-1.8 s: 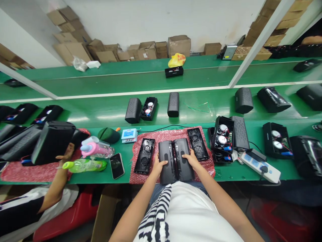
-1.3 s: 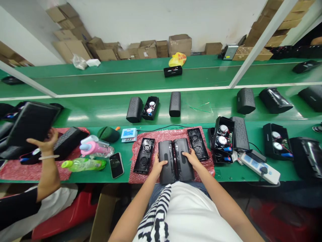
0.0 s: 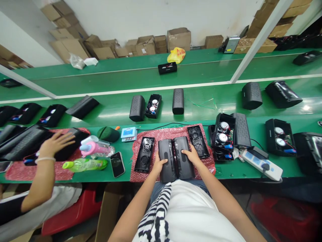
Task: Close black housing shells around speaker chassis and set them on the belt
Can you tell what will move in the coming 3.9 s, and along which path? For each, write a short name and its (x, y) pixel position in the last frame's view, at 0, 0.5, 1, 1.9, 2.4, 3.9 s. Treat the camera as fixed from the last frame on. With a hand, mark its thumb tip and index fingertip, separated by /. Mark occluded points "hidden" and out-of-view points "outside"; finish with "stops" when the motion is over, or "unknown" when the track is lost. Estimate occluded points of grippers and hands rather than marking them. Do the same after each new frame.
left hand: (166, 159)/(159, 149) (166, 160)/(159, 149) (165, 161)/(160, 149) (165, 153)/(159, 150) (166, 156)/(159, 150) (168, 161)/(159, 150)
right hand: (183, 151)/(187, 143) (183, 151)/(187, 143) (183, 151)/(187, 143) (183, 151)/(187, 143) (183, 151)/(187, 143) (182, 163)/(176, 164)

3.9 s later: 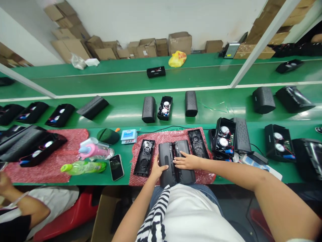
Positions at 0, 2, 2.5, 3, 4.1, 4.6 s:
black speaker housing: (184, 162) (209, 101) (211, 102) (221, 100) stops
black speaker housing: (167, 164) hidden (166, 154) (171, 158) hidden (191, 137)
right hand: (183, 167)/(177, 168) (210, 97)/(209, 99) (209, 102)/(213, 100) (175, 165)/(173, 156) unknown

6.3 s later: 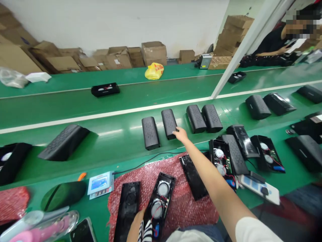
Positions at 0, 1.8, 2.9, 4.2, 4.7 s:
black speaker housing: (170, 124) (180, 131) stops
open speaker chassis with two drivers: (159, 204) (172, 213) hidden hidden hidden
black housing shell: (193, 177) (189, 215) (172, 208) stops
left hand: (150, 215)/(148, 208) (165, 226)/(165, 217) (178, 233)/(166, 207) (176, 235)/(164, 208) (181, 237)/(162, 205)
right hand: (173, 133)/(174, 130) (187, 192)/(189, 182) (169, 190)/(177, 174) stops

